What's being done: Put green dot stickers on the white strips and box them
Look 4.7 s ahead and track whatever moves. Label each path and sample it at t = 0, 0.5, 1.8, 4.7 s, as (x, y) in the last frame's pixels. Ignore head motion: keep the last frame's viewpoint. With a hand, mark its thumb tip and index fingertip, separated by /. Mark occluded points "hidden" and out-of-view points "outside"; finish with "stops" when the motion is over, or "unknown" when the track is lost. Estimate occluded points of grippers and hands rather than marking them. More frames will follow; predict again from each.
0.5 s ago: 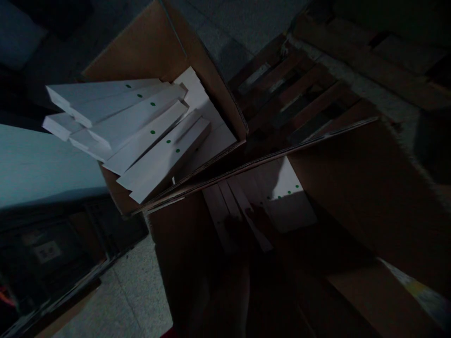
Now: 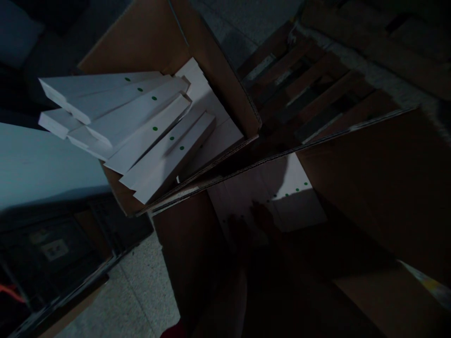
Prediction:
second bunch of white strips: (241, 208) (222, 238) hidden hidden
third bunch of white strips: (111, 105) (111, 105) outside (196, 260)
left hand: (252, 221)/(245, 217) (213, 234)/(201, 200) outside (149, 170)/(167, 180)
right hand: (252, 208)/(251, 201) (281, 201)/(276, 206) (32, 102)/(88, 127) (259, 201)/(260, 189)

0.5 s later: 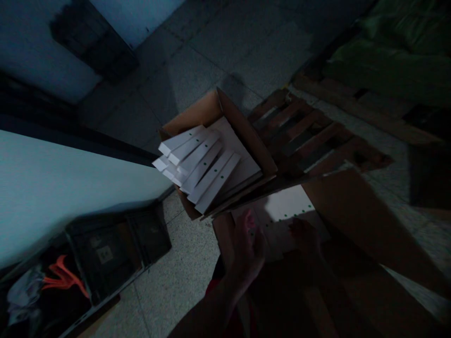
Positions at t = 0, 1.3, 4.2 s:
third bunch of white strips: (186, 153) (168, 152) (262, 229)
left hand: (257, 227)/(246, 210) (163, 152)/(169, 146) (241, 194)/(238, 198)
right hand: (291, 215)/(288, 219) (179, 161)/(190, 169) (279, 212)/(277, 206)

